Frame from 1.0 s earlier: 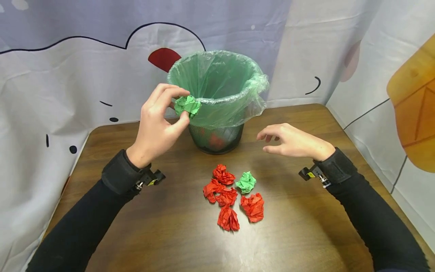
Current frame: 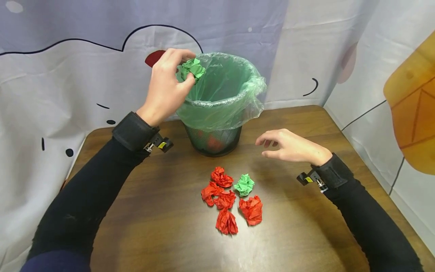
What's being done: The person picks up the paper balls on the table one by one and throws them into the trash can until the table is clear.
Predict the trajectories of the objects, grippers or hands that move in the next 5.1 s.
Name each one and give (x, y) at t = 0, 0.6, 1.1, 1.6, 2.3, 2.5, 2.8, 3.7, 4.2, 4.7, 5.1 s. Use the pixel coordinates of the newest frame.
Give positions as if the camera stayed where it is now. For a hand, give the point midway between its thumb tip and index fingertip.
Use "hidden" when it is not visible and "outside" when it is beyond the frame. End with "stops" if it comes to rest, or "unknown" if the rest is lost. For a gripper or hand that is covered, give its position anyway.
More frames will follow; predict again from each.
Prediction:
left hand: (191, 67) (192, 77) (177, 90) (166, 108) (171, 129) (172, 133) (176, 139) (179, 145) stops
right hand: (256, 150) (257, 153) (256, 158) (257, 164) (250, 184) (246, 191) (238, 202) (223, 225) (226, 222) (228, 216) (228, 213)

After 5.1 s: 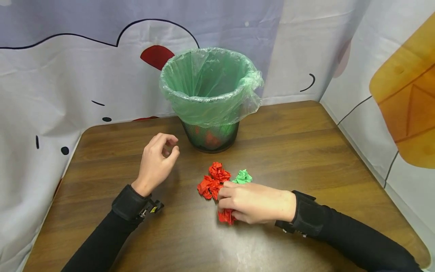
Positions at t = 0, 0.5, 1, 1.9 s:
red crumpled paper ball: (227, 215) (228, 191) (231, 154) hidden
right hand: (226, 208) (228, 188) (229, 154) unknown

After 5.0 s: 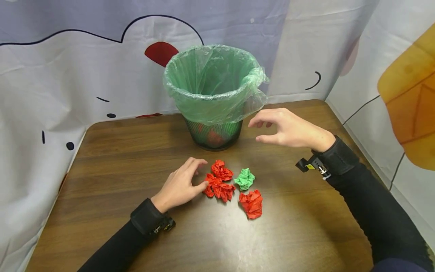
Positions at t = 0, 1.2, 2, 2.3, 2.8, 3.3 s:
red crumpled paper ball: (211, 185) (204, 175) (189, 119) (183, 94) (177, 58) (177, 29)
left hand: (205, 172) (204, 174) (187, 118) (181, 93) (176, 57) (176, 29)
right hand: (251, 134) (251, 147) (253, 156) (252, 159) stops

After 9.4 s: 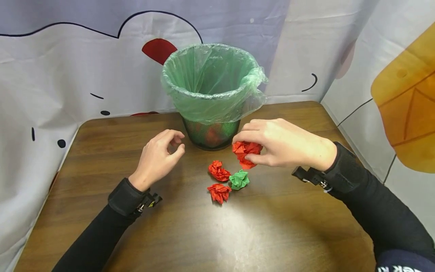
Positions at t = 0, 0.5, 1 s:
large red crumpled paper ball: (247, 153) (250, 109) hidden
right hand: (239, 150) (242, 108) unknown

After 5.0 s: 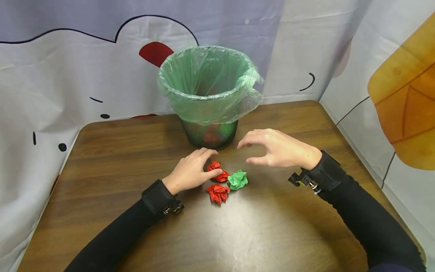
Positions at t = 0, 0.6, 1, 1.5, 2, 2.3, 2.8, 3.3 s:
red crumpled paper ball: (217, 172) (217, 173) (217, 173) (208, 154) (198, 128) (191, 105) (181, 62) hidden
left hand: (217, 162) (217, 168) (215, 168) (207, 151) (195, 122) (188, 101) (177, 58) unknown
right hand: (240, 155) (241, 157) (242, 159) (242, 161) (241, 164) (240, 167) (241, 168) unknown

